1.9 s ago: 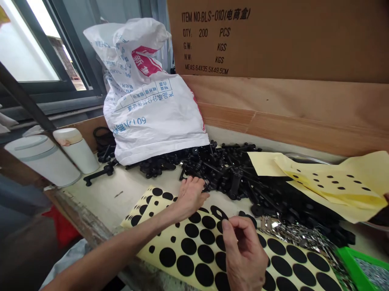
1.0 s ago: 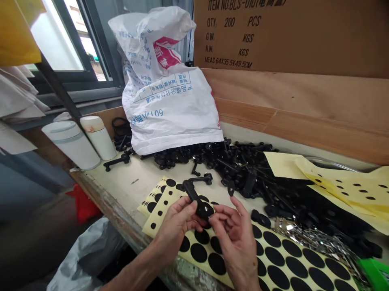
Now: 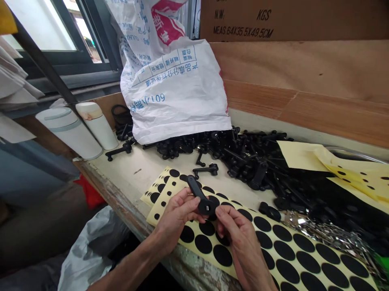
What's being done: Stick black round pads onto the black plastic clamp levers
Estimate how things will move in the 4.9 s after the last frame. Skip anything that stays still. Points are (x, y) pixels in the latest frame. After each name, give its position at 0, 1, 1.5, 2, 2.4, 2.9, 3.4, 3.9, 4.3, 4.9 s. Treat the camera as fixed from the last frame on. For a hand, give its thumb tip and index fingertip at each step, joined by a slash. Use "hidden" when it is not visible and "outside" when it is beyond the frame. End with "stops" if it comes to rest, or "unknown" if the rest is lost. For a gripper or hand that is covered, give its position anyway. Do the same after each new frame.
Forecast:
black plastic clamp lever: (199, 195) (199, 195) (199, 201) (200, 200) (178, 209) (104, 262) hidden hidden hidden hidden
black round pad: (207, 207) (210, 207) (211, 212) (212, 214) (186, 226) hidden hidden hidden hidden hidden
black round pad: (187, 234) (187, 234) (187, 234) (187, 234) (187, 234) (187, 234) (187, 234) (188, 225) (185, 210) (182, 220)
black round pad: (204, 243) (204, 243) (204, 243) (204, 243) (204, 243) (204, 243) (204, 243) (205, 234) (198, 222) (197, 229)
yellow sheet of black pads: (250, 238) (250, 238) (250, 238) (250, 238) (250, 238) (250, 238) (250, 238) (250, 232) (247, 223) (244, 225)
left hand: (202, 197)/(206, 195) (205, 203)/(206, 193) (208, 208)/(205, 199) (206, 209)/(205, 199) (189, 212)/(187, 208) (114, 233)/(112, 227) (179, 254)/(187, 236) (187, 237)/(188, 215) (172, 208)/(184, 203) (167, 224)/(169, 193)
right hand: (218, 207)/(216, 219) (219, 208)/(215, 218) (223, 216)/(217, 217) (226, 203)/(214, 207) (192, 228)/(186, 217) (203, 231)/(201, 235) (195, 241)/(194, 231) (206, 238)/(200, 210) (199, 226)/(193, 216) (194, 233)/(191, 222)

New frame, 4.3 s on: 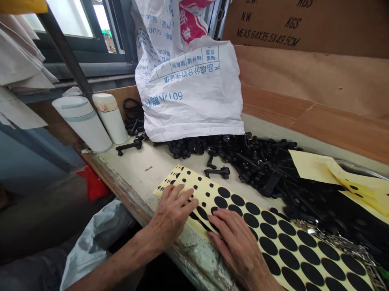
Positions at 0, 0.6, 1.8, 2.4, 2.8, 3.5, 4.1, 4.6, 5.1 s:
black plastic clamp lever: (217, 172) (217, 172) (217, 172) (217, 172) (221, 171) (225, 197) (225, 194) (209, 192) (211, 194)
black round pad: (201, 213) (198, 223) (193, 233) (223, 207) (258, 207) (242, 206) (242, 207) (241, 204) (225, 209)
left hand: (187, 209)/(200, 205) (182, 225)/(186, 194) (186, 234)/(195, 221) (215, 208)/(213, 214) (234, 183)/(233, 179) (232, 196)/(242, 199) (237, 199)/(233, 195) (221, 189)/(219, 189) (224, 192)/(221, 192)
right hand: (216, 230)/(210, 220) (211, 236)/(207, 225) (205, 236)/(204, 240) (234, 209)/(231, 215) (266, 210)/(265, 217) (256, 209)/(264, 188) (254, 207)/(258, 188) (254, 208)/(249, 218) (238, 208)/(233, 219)

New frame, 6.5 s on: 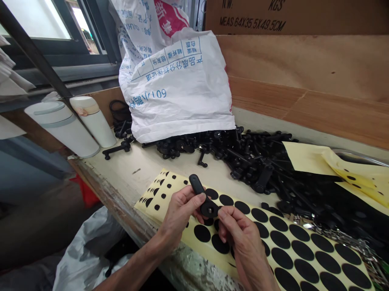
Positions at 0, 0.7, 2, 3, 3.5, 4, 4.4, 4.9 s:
black plastic clamp lever: (202, 194) (201, 194) (200, 198) (173, 203) (170, 213) (93, 280) hidden hidden
black round pad: (210, 209) (210, 209) (208, 214) (187, 219) (183, 226) hidden hidden hidden
left hand: (207, 193)/(209, 195) (207, 195)/(209, 192) (209, 202)/(206, 197) (185, 208)/(184, 204) (183, 213)/(182, 209) (112, 243)/(113, 231) (198, 265)/(205, 239) (195, 262)/(204, 241)
right hand: (220, 208)/(219, 221) (217, 208)/(217, 218) (221, 216)/(209, 202) (207, 228)/(199, 220) (198, 229)/(190, 223) (212, 238)/(209, 233) (212, 241)/(208, 239) (213, 242)/(209, 247)

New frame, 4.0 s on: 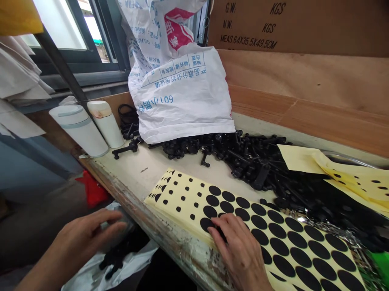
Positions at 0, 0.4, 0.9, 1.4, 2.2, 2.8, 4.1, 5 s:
black plastic clamp lever: (204, 158) (204, 158) (204, 158) (204, 158) (204, 158) (206, 157) (217, 191) (214, 189)
black round pad: (207, 225) (207, 225) (205, 225) (211, 220) (230, 205) (246, 191) (228, 200) (223, 203)
left hand: (130, 230)/(129, 220) (205, 252)/(211, 229) (202, 250)/(210, 231) (202, 217)/(203, 225) (230, 199)/(228, 205) (204, 159)/(215, 162) (221, 188)/(224, 193) (219, 187)/(220, 191)
right hand: (218, 226)/(215, 223) (218, 230)/(214, 228) (219, 231)/(215, 235) (224, 223)/(219, 219) (242, 202)/(241, 211) (263, 194)/(257, 203) (238, 205)/(235, 219) (233, 204)/(232, 219)

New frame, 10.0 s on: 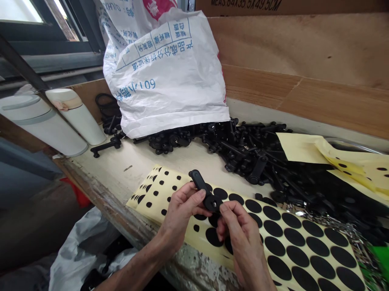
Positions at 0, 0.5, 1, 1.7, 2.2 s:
left hand: (206, 189)/(211, 190) (206, 189)/(210, 191) (206, 189)/(210, 191) (209, 192)/(211, 190) (212, 198)/(211, 191)
right hand: (222, 203)/(220, 217) (222, 203)/(220, 218) (222, 204)/(221, 217) (222, 205)/(220, 216) (227, 213)/(221, 215)

